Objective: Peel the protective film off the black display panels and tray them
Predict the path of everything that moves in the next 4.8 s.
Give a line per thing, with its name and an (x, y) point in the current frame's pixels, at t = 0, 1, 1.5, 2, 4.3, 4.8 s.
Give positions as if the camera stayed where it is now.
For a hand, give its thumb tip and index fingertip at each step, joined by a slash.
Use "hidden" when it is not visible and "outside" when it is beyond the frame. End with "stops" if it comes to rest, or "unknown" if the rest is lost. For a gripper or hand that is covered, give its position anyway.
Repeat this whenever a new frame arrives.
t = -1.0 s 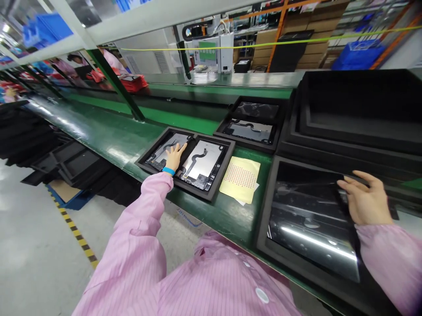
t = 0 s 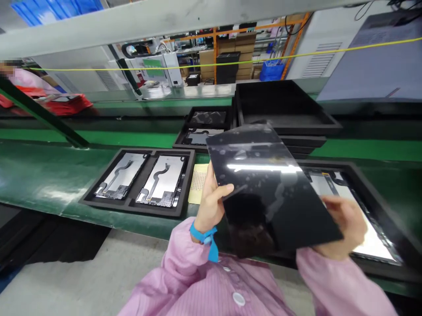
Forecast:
black display panel with silver back: (267, 189) (413, 271) (394, 254) (314, 232) (265, 167) (265, 202)
black display panel with silver back: (349, 215) hidden hidden hidden (330, 211) (348, 212)
left hand: (236, 185)/(221, 151) (347, 263)/(308, 171) (317, 259)/(298, 175) (268, 220)/(258, 170) (241, 168)/(233, 151) (246, 186)/(239, 172)

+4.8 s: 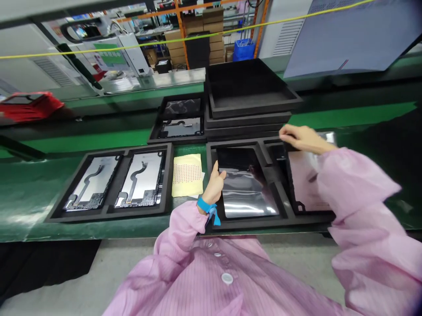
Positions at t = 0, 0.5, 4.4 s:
black display panel with silver back: (311, 178) (262, 172) (274, 161)
left hand: (225, 171)/(218, 159) (245, 173)/(239, 154) (217, 158)/(221, 140)
right hand: (282, 135)/(283, 137) (250, 232)/(247, 221) (304, 123)/(320, 132)

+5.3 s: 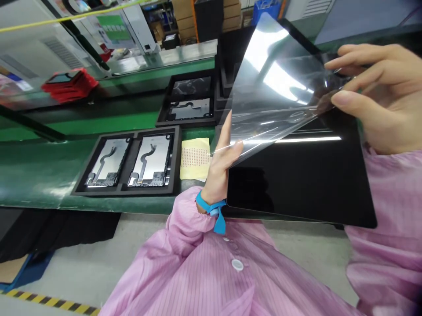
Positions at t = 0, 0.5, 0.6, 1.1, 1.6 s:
black display panel with silver back: (297, 136) (305, 169) (309, 167) (265, 167) (253, 169)
left hand: (241, 135)/(235, 107) (270, 166)/(260, 138) (274, 171)/(267, 144) (232, 152)/(259, 153) (237, 162)/(231, 151)

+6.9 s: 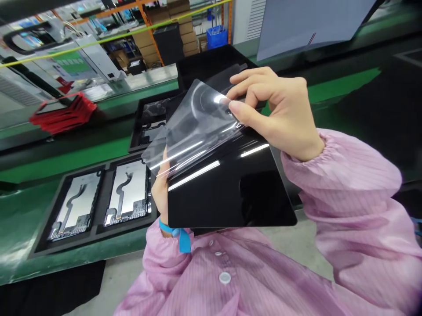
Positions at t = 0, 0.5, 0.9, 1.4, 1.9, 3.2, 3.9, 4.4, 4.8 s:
black display panel with silver back: (228, 158) (239, 161) (228, 162) (224, 191) (217, 200) (223, 211) (217, 200) (215, 208) (151, 222)
left hand: (171, 160)/(170, 147) (178, 160)/(176, 142) (185, 168)/(180, 143) (192, 199)/(182, 175) (185, 199)/(167, 183) (182, 214)/(171, 194) unknown
right hand: (230, 108)/(252, 126) (239, 111)/(254, 127) (240, 125)/(247, 128) (244, 119)/(269, 126) (196, 218)/(203, 210) (255, 144)/(240, 131) (257, 122)/(237, 137) (222, 136)/(217, 140) (180, 160)/(180, 156)

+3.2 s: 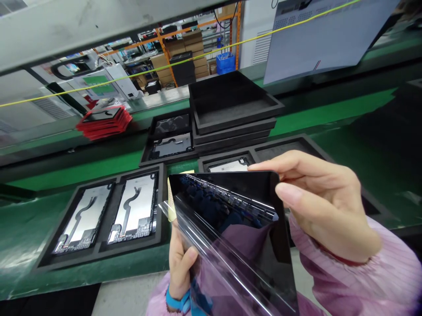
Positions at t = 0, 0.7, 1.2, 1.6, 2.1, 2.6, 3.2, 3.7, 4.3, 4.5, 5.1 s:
black display panel with silver back: (234, 246) (231, 243) (224, 241) (155, 245) (148, 255) (148, 257) (148, 256) (148, 259) (153, 256) (156, 257) (158, 253)
right hand: (269, 183)/(255, 172) (271, 161)/(251, 173) (235, 168)/(228, 171) (188, 179)/(188, 174) (186, 186)/(188, 180) (181, 184)/(182, 179) (180, 188)/(183, 182) (179, 186)/(182, 181) (180, 188)/(184, 183) (180, 188)/(183, 183) (174, 180)/(178, 180)

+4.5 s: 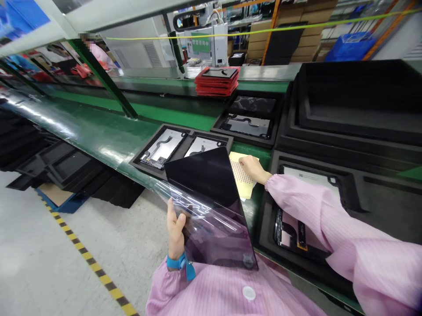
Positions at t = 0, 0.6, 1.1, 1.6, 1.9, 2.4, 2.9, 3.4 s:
black display panel with silver back: (210, 209) (216, 208) (222, 206) (222, 206) (222, 207) (224, 208) (237, 210) (273, 217)
left hand: (180, 211)/(172, 195) (172, 215)/(183, 192) (188, 211)/(188, 190) (190, 214)/(189, 192) (190, 214)/(189, 191) (193, 215)/(189, 194) (203, 210)/(201, 191) (249, 195)/(235, 176)
right hand: (237, 168)/(241, 165) (238, 158)/(240, 160) (254, 144)/(260, 135) (253, 148)/(254, 142) (254, 148)/(254, 140) (257, 149)/(257, 134) (305, 146)/(297, 142) (308, 197)/(293, 179)

